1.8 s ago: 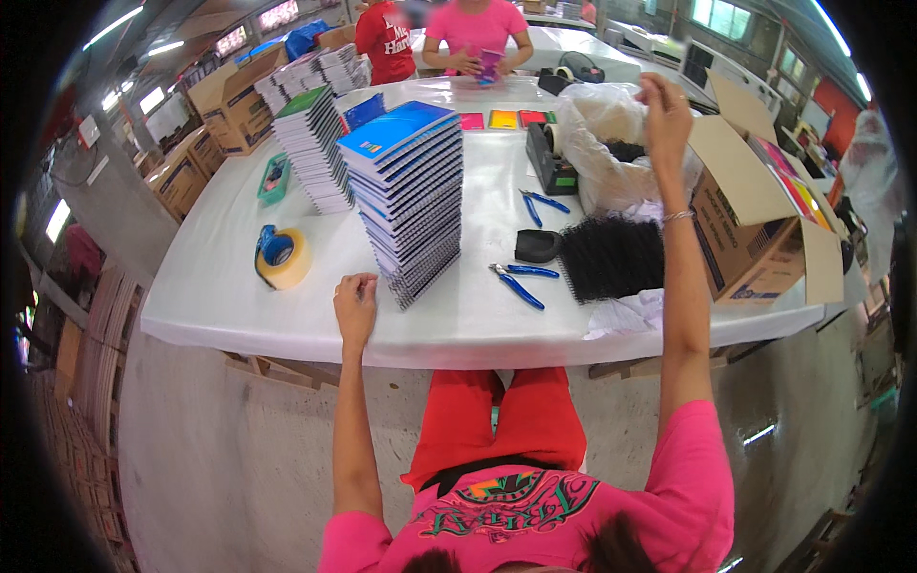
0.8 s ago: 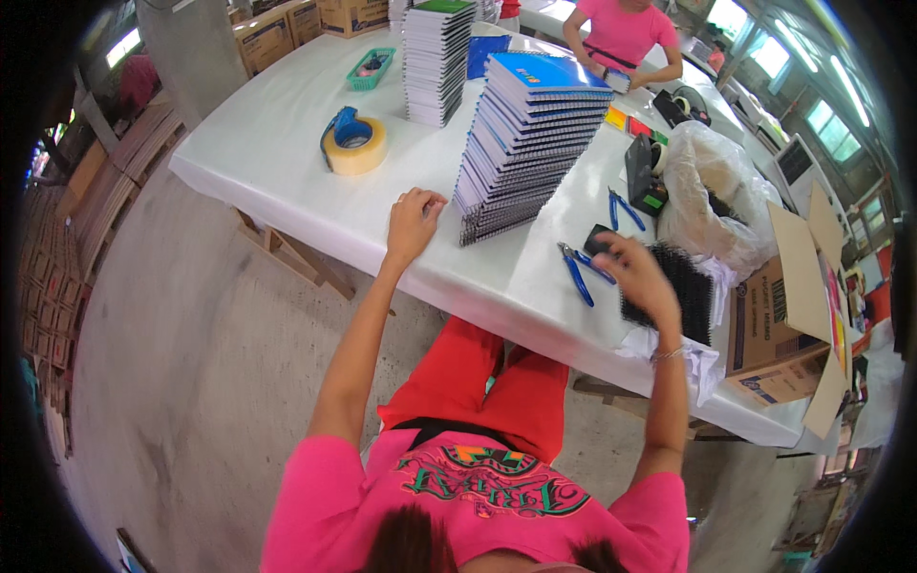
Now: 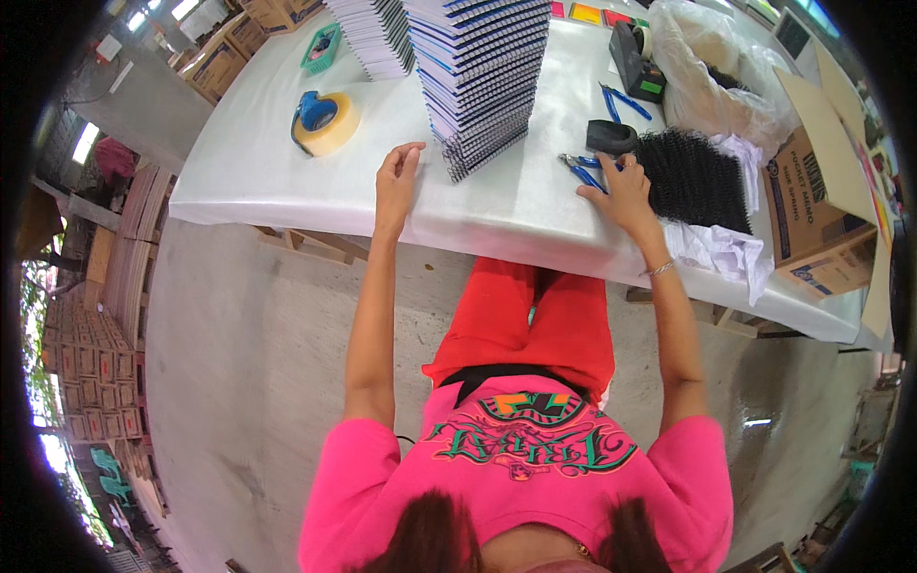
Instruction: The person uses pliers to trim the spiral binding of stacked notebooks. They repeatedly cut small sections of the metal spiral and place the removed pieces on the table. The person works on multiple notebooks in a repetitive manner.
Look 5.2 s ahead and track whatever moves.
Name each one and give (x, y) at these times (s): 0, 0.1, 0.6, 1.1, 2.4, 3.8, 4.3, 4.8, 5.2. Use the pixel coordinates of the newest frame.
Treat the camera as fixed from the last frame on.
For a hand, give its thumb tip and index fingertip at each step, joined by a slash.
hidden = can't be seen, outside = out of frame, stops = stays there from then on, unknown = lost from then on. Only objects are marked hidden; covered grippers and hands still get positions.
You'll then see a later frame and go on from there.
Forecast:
blue-handled cutting pliers: (582, 168) (580, 168) (517, 162) (502, 160) (502, 180) (502, 185) (499, 187) (498, 189) (509, 181)
left hand: (413, 149)/(422, 147) (408, 148)/(419, 149) (444, 152)/(432, 133) (452, 150)/(445, 137) (454, 151)/(443, 138) (448, 155)/(448, 142) (441, 158)/(447, 142) (446, 162)/(446, 141) (448, 158)/(439, 140)
right hand: (578, 189)/(598, 156) (584, 190)/(598, 158) (510, 180)/(525, 153) (496, 176)/(516, 143) (494, 201)/(518, 167) (495, 206)/(517, 169) (494, 208)/(516, 171) (493, 210)/(516, 172) (501, 198)/(521, 166)

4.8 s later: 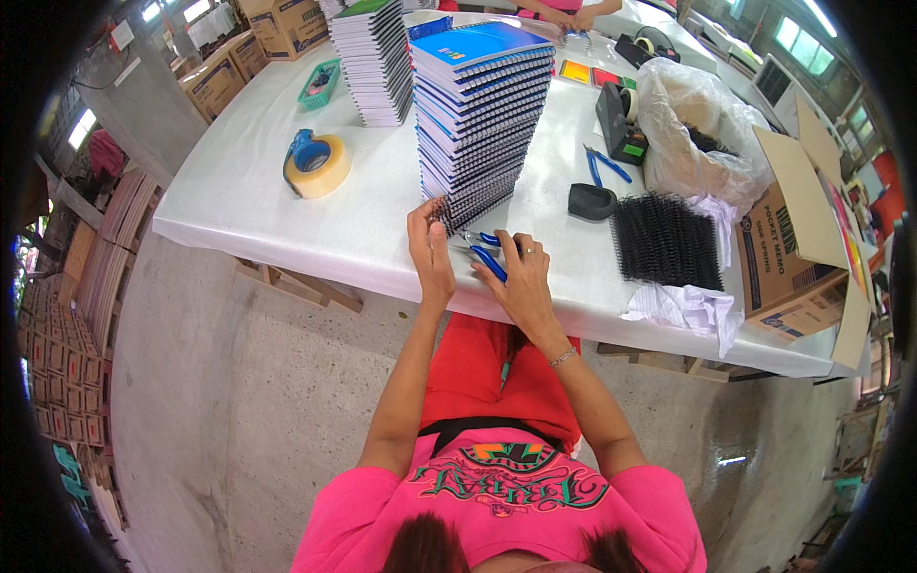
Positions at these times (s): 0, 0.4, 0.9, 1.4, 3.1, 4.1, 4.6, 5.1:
blue-handled cutting pliers: (483, 249) (495, 242) (496, 238) (499, 240) (487, 216) (484, 224) stops
right hand: (476, 268)/(500, 232) (484, 257)/(506, 227) (490, 252)/(506, 224) (490, 254)/(509, 224) (480, 222)/(499, 204) (476, 232)/(493, 208) (480, 238)/(500, 212) (476, 237)/(491, 224)

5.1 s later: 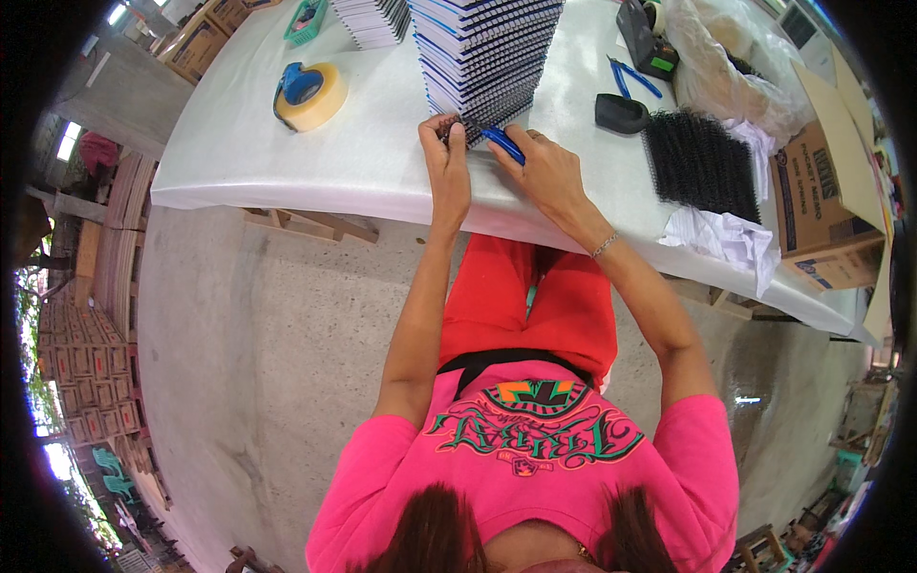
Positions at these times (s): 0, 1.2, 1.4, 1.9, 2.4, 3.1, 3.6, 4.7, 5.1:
bunch of black spiral wire clippings: (444, 135) (431, 138) (446, 141) (439, 141) (450, 146) (443, 144) (434, 136) (443, 156) (448, 155)
left hand: (454, 124)/(451, 116) (445, 129)/(436, 119) (458, 133)/(445, 123) (452, 134)/(442, 127) (463, 147)/(453, 134) (454, 144)/(440, 131) (448, 136)/(435, 123) (471, 164)/(438, 127) (469, 152)/(452, 136)
right hand: (493, 152)/(510, 137) (500, 158)/(520, 131) (497, 159)/(516, 129) (493, 158)/(513, 141) (493, 163)/(510, 134) (500, 165)/(518, 140) stops

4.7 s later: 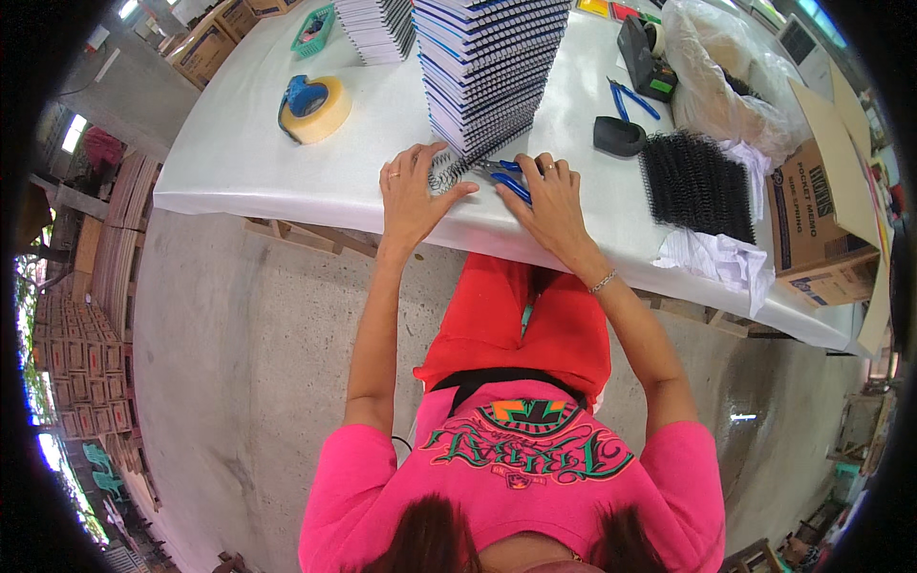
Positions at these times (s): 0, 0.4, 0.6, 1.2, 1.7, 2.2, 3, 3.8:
left hand: (470, 184)/(438, 146) (468, 172)/(452, 156) (464, 170)/(452, 160) (462, 170)/(452, 163) (450, 171)/(446, 160) (467, 173)/(445, 153) (456, 172)/(447, 162) (460, 177)/(452, 163)

